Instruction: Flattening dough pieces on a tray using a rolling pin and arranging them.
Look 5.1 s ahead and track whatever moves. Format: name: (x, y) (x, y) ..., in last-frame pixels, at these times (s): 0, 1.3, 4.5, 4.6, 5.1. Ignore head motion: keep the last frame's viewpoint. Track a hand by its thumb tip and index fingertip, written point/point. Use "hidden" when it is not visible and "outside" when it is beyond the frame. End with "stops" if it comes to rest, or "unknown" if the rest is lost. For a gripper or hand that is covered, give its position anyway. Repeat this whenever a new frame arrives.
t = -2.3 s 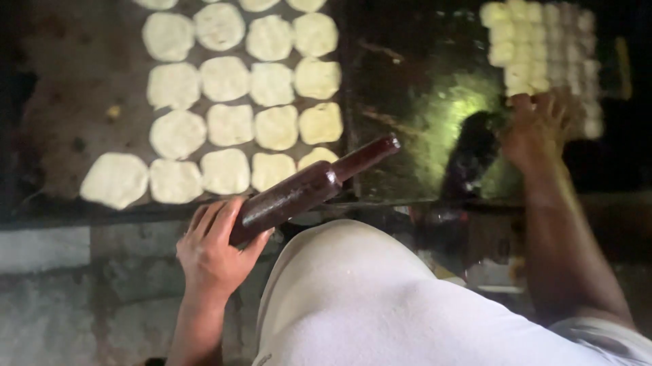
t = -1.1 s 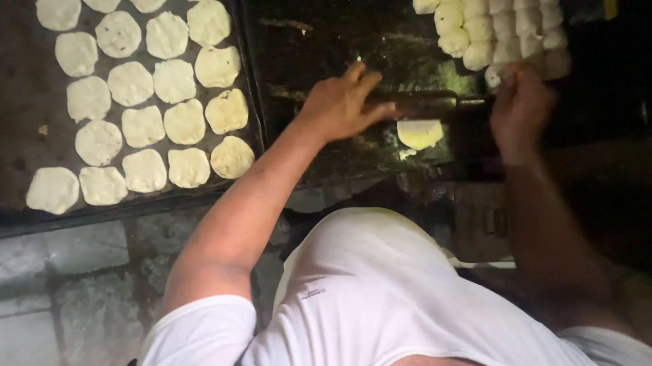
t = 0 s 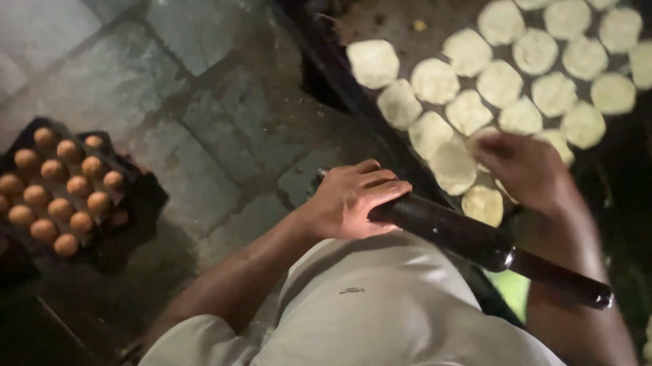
dark wooden rolling pin: (448, 230) (382, 164) hidden outside (565, 254)
pale dough piece: (456, 161) (344, 17) stops
left hand: (393, 225)/(406, 187) (347, 183)/(343, 143) outside outside (527, 272)/(525, 239)
right hand: (479, 156)/(480, 145) (369, 55)/(380, 42) (605, 347)/(608, 339) (605, 344)/(613, 337) outside

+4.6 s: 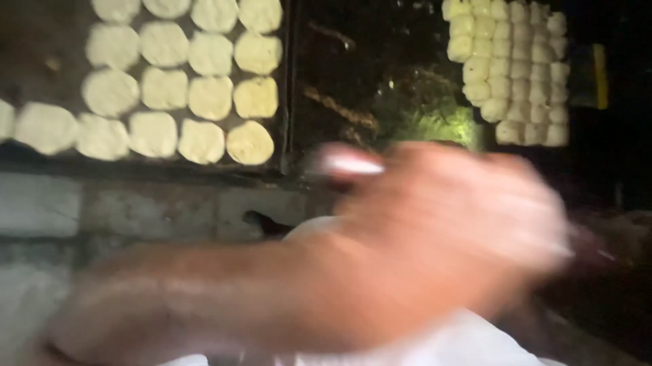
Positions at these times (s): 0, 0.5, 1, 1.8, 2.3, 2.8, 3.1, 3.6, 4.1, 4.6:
dark wooden rolling pin: (458, 193) (284, 136) (333, 119) (406, 162) (332, 201) (184, 192) (106, 203) (36, 208) (48, 201) (66, 184)
pale dough piece: hidden (470, 83) (419, 153) (423, 143) (411, 151) (258, 133) (126, 117) (18, 81) (34, 79) (53, 82)
left hand: (485, 208)/(476, 190) (270, 178)/(246, 154) (312, 154)/(291, 123) (383, 171)/(382, 129) (303, 210)/(313, 173) (167, 229)/(131, 195) (96, 243)/(61, 210) (44, 253)/(2, 226) (45, 241)/(12, 213) (64, 221)/(17, 196)
right hand: (433, 153)/(434, 141) (476, 100)/(468, 82) (418, 181)/(424, 153) (492, 161)/(489, 160) (402, 147)/(411, 135) unknown

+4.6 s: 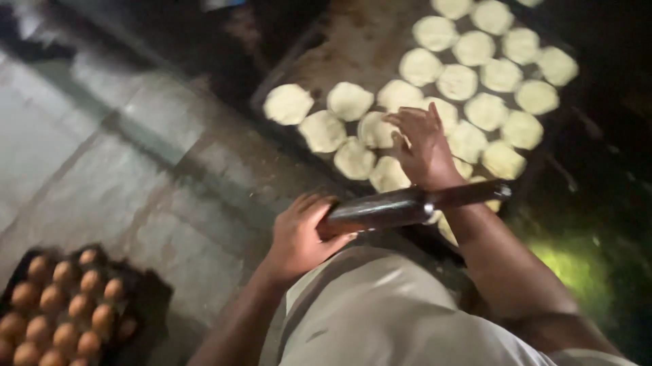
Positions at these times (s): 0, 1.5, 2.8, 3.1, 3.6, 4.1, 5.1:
dark wooden rolling pin: (375, 211) (619, 322) (435, 260) (364, 245) (312, 225) (322, 223) (432, 232)
pale dough piece: hidden (637, 349) hidden (362, 130) (304, 81) stops
left hand: (352, 235)/(337, 201) (580, 306)/(605, 276) (394, 273)/(387, 236) (337, 271)/(321, 235) (293, 261)/(275, 225) (304, 253)/(287, 223) (426, 295)/(430, 235)
right hand: (393, 142)/(387, 125) outside (532, 225)/(526, 209) (388, 132)/(391, 113) (324, 54)/(321, 39) (398, 122)/(382, 144) (436, 234)/(421, 214)

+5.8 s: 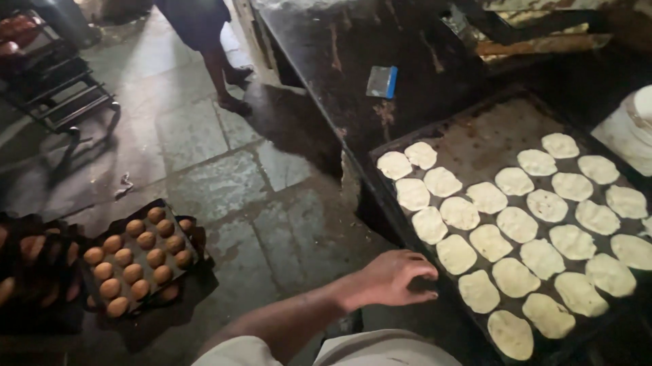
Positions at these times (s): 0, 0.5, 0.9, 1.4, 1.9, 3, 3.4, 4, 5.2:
dark wooden rolling pin: (448, 295) outside (560, 360) outside outside outside outside (440, 283) outside
pale dough piece: hidden hidden outside hidden hidden outside outside (472, 153) (535, 194)
left hand: (436, 300)/(437, 280) outside outside/(526, 355) outside outside/(551, 357) outside outside/(514, 365) (404, 291)/(407, 255) outside/(525, 333)

